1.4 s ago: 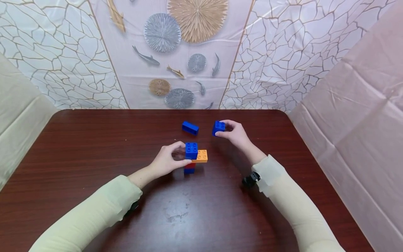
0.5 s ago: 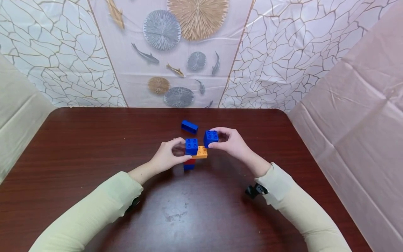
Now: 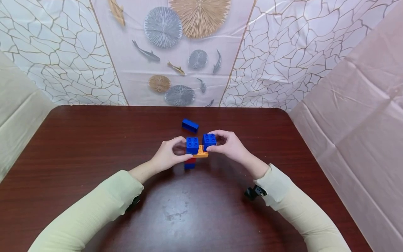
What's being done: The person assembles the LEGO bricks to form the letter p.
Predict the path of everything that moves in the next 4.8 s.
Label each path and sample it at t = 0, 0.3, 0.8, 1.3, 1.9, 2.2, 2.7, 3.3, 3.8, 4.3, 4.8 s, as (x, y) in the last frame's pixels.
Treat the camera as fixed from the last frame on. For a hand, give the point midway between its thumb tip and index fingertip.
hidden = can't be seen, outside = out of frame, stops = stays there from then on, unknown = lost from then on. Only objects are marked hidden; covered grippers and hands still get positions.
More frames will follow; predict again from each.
right hand: (210, 141) (210, 142) (209, 144) (210, 144) (211, 145) (210, 145) (209, 145) (209, 144) (209, 144) (215, 124) (208, 121)

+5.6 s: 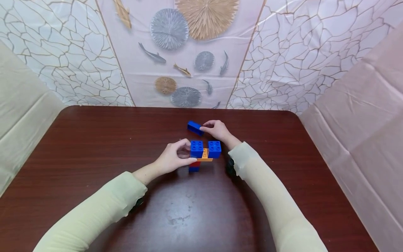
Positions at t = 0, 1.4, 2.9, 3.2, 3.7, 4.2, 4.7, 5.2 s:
long blue LEGO brick: (196, 127) (214, 126) (209, 130) (205, 137) (204, 142) stops
right hand: (206, 127) (220, 127) (216, 130) (212, 136) (210, 141) (208, 143) (202, 141) (202, 142)

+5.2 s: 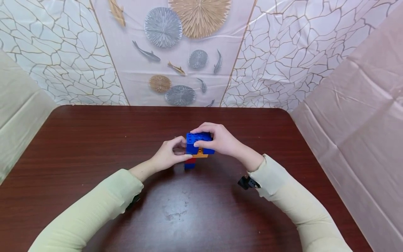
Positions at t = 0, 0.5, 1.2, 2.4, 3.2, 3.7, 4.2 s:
blue, red and orange LEGO stack: (193, 154) (192, 154) (193, 154) (192, 154) (191, 156) (192, 155) (195, 144)
square blue LEGO block: (209, 150) (209, 150) (209, 150) (208, 151) (208, 149) (209, 148) (212, 134)
long blue LEGO brick: (199, 139) (199, 139) (199, 140) (199, 139) (198, 139) (200, 137) (202, 120)
left hand: (194, 151) (194, 151) (195, 151) (194, 151) (195, 156) (193, 160) (197, 151)
right hand: (197, 138) (207, 137) (208, 138) (195, 139) (195, 139) (207, 136) (214, 120)

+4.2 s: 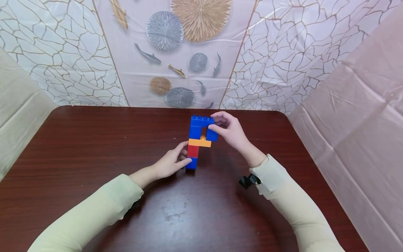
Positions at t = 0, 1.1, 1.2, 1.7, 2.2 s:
square blue LEGO block: (212, 135) (208, 130) (208, 131) (206, 133) (204, 135)
long blue LEGO brick: (202, 121) (199, 120) (198, 122) (196, 125) (194, 128)
right hand: (214, 121) (210, 121) (210, 123) (208, 126) (206, 130)

